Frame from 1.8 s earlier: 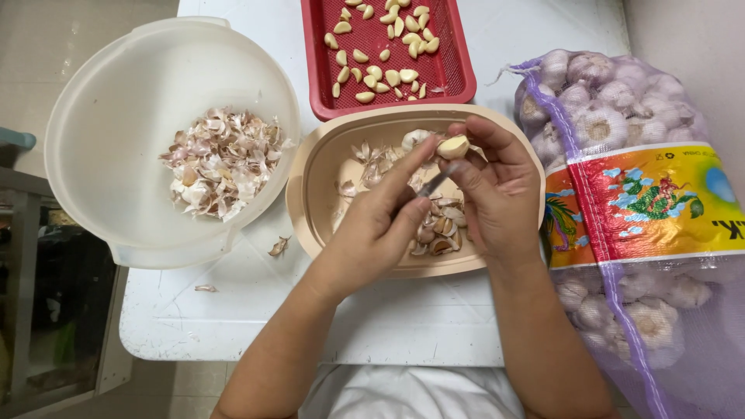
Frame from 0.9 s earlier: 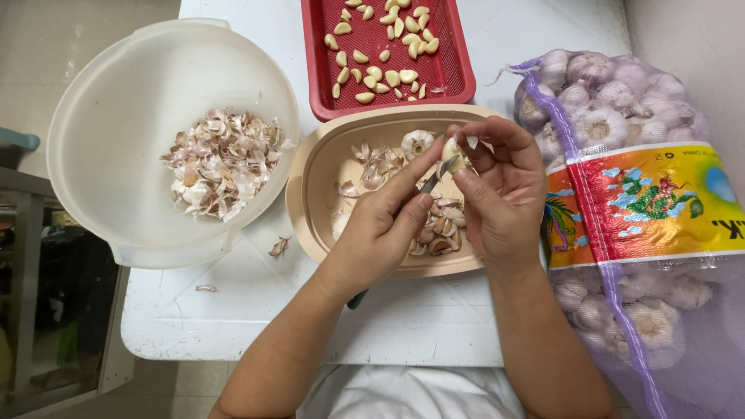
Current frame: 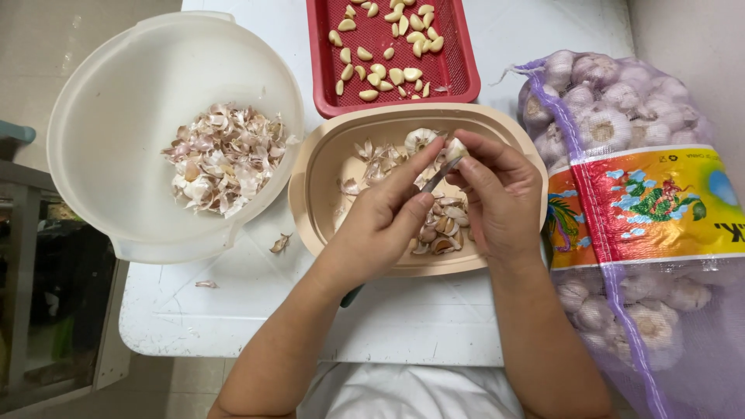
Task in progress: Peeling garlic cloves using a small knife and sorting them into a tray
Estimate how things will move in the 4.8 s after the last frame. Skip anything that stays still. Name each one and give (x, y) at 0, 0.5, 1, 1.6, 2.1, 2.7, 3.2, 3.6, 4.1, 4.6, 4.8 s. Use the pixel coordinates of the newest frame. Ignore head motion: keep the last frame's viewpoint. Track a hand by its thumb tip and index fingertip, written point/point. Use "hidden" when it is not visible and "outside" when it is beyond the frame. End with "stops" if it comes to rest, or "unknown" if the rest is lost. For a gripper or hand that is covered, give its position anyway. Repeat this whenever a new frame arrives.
left hand: (428, 196)/(442, 140) (427, 193)/(447, 146) (428, 192)/(439, 132) (426, 192)/(450, 156) (429, 198)/(449, 158) (425, 197)/(440, 155) (425, 190)/(446, 161) (429, 197)/(449, 154) (423, 190)/(443, 157) (435, 197)/(451, 149) (434, 194)/(453, 147)
right hand: (463, 161)/(463, 133) (445, 169)/(458, 143) (457, 163)/(460, 142) (460, 165)/(463, 133) (463, 162)/(464, 127) (462, 161)/(460, 125) (462, 161)/(464, 123) (463, 160)/(467, 130) (467, 159)/(466, 131) (474, 155)/(474, 138) (473, 157)/(476, 140)

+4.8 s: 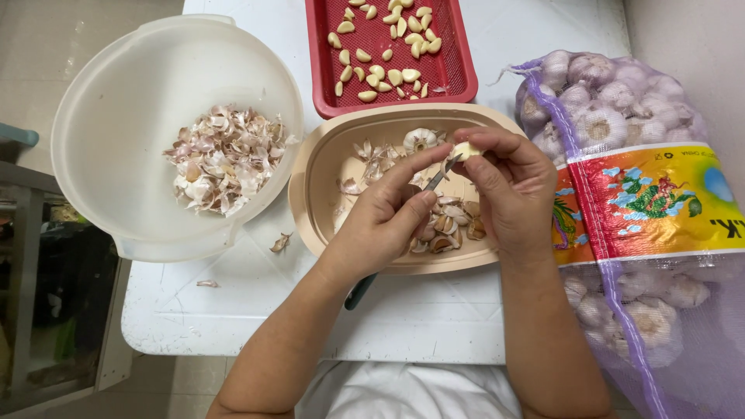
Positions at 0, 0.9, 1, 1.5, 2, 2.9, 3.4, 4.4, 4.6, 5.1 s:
small green-handled knife: (433, 183) (434, 186) (434, 186) (429, 181) (429, 180) (431, 184) (411, 166) (414, 165) (433, 181) (433, 179)
left hand: (432, 194)/(450, 147) (434, 198)/(450, 144) (432, 196)/(449, 149) (425, 188)/(446, 152) (430, 186)/(453, 142) (433, 192)/(447, 129) (410, 177)/(423, 129) (407, 177)/(424, 129) (429, 193)/(445, 136) (431, 189)/(451, 135)
right hand: (471, 157)/(473, 140) (469, 159)/(481, 135) (465, 160)/(480, 135) (469, 159)/(481, 132) (465, 160)/(475, 131) (463, 157)/(470, 129) (473, 152)/(473, 121) (465, 154)/(470, 139) (465, 156)/(473, 136) (463, 158)/(475, 135)

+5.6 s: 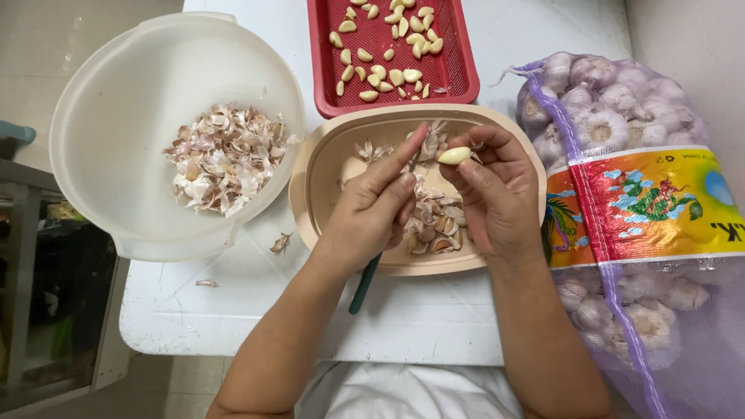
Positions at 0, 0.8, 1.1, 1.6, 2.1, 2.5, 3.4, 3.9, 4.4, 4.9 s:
small green-handled knife: (412, 165) (425, 176) (391, 156) (380, 162) (333, 278) (392, 159) (427, 182) (428, 182) (425, 176) (435, 187)
plump garlic clove: (455, 155) (459, 149) (458, 102) (386, 59) stops
slender garlic clove: hidden hidden hidden hidden hidden (431, 167) (443, 165) (443, 166) (444, 165) (446, 173)
left hand: (406, 175)/(420, 126) (424, 184)/(442, 138) (391, 169)/(408, 128) (380, 178)/(379, 161) (382, 189)/(392, 149) (386, 169)/(407, 153) (422, 191)/(427, 164) (426, 192)/(432, 170) (422, 188)/(429, 154) (432, 204)/(433, 167)
right hand: (465, 163)/(474, 134) (468, 162)/(491, 119) (465, 113)/(474, 77) (409, 170)/(413, 159) (422, 204)/(422, 192) (418, 171)/(424, 143) (434, 173)/(444, 158) (435, 174)/(447, 163) (431, 166)/(441, 145) (449, 173)/(450, 154)

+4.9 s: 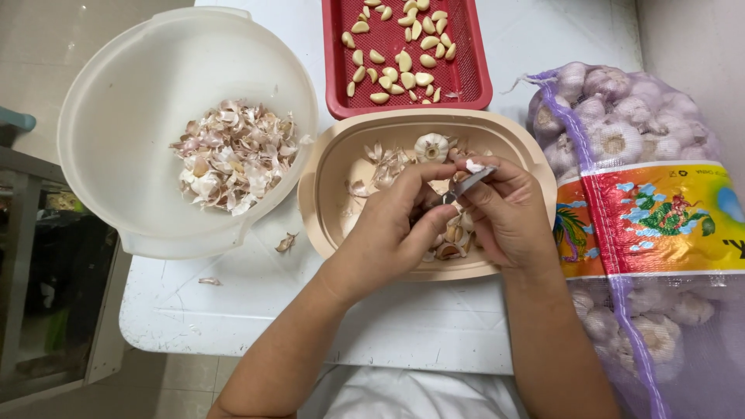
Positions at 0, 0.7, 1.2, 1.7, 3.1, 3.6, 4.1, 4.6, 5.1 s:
small green-handled knife: (454, 192) (455, 195) (455, 195) (450, 190) (388, 271) (424, 166) (451, 191) (447, 184) (429, 171)
slender garlic clove: (461, 178) (458, 181) (456, 183) (456, 184) (466, 173) (463, 167) (460, 171) (463, 172) (470, 165)
left hand: (451, 209)/(454, 172) (454, 207)/(455, 178) (454, 209)/(452, 183) (449, 203)/(448, 184) (414, 174)/(418, 167) (424, 180)/(425, 151) (450, 206)/(458, 166) (440, 195)/(455, 166) (429, 183)/(434, 144)
right hand: (465, 178)/(466, 159) (467, 186)/(462, 169) (463, 187)/(460, 173) (450, 185)/(456, 176) (463, 178)/(465, 160) (474, 175)/(467, 151) (463, 176)/(468, 152) (459, 181)/(468, 157) (473, 170)/(471, 151)

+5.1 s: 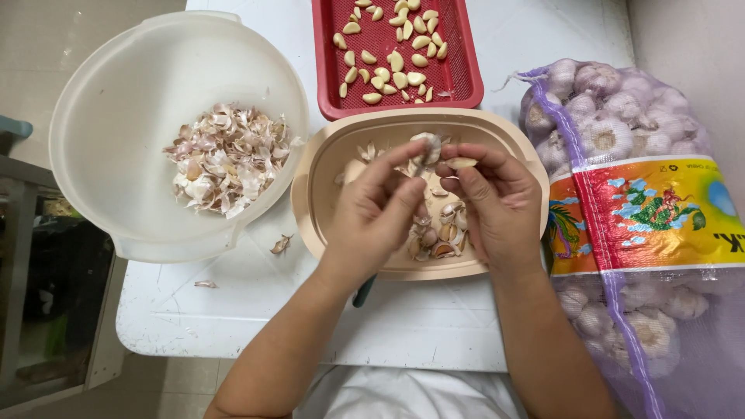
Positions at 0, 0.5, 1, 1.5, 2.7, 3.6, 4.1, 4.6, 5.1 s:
small green-handled knife: (419, 170) (440, 190) (438, 186) (424, 173) (438, 182) (445, 194) (417, 169) (444, 193) (436, 180)
left hand: (419, 182)/(424, 143) (444, 200)/(451, 162) (437, 191)/(449, 164) (425, 182)/(436, 143) (433, 191)/(447, 159) (445, 206)/(462, 168) (413, 178)/(422, 135) (452, 203)/(463, 157) (431, 190)/(447, 156)
right hand: (464, 168)/(462, 149) (451, 174)/(456, 146) (450, 177)/(459, 150) (469, 166)/(469, 140) (458, 171)/(460, 146) (468, 170)/(472, 146) (481, 167)/(476, 143) (479, 165)/(475, 145) (473, 169)/(469, 148)

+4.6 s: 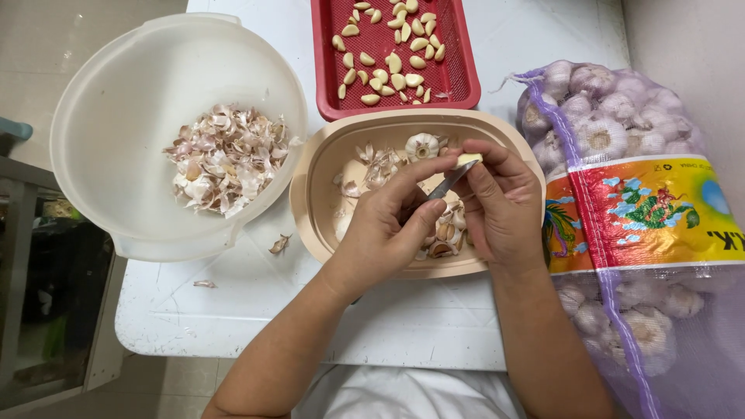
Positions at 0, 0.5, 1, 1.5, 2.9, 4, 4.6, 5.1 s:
left hand: (448, 201)/(458, 155) (427, 189)/(442, 155) (439, 201)/(450, 159) (438, 195)/(455, 154) (441, 202)/(460, 166) (441, 203)/(457, 164) (434, 195)/(449, 154) (446, 208)/(458, 159)
right hand: (475, 165)/(471, 144) (469, 169)/(466, 148) (475, 172)/(472, 151) (469, 173)/(468, 152) (469, 173)/(476, 145) (467, 170)/(483, 140) (479, 169)/(485, 153) (483, 168)/(487, 157)

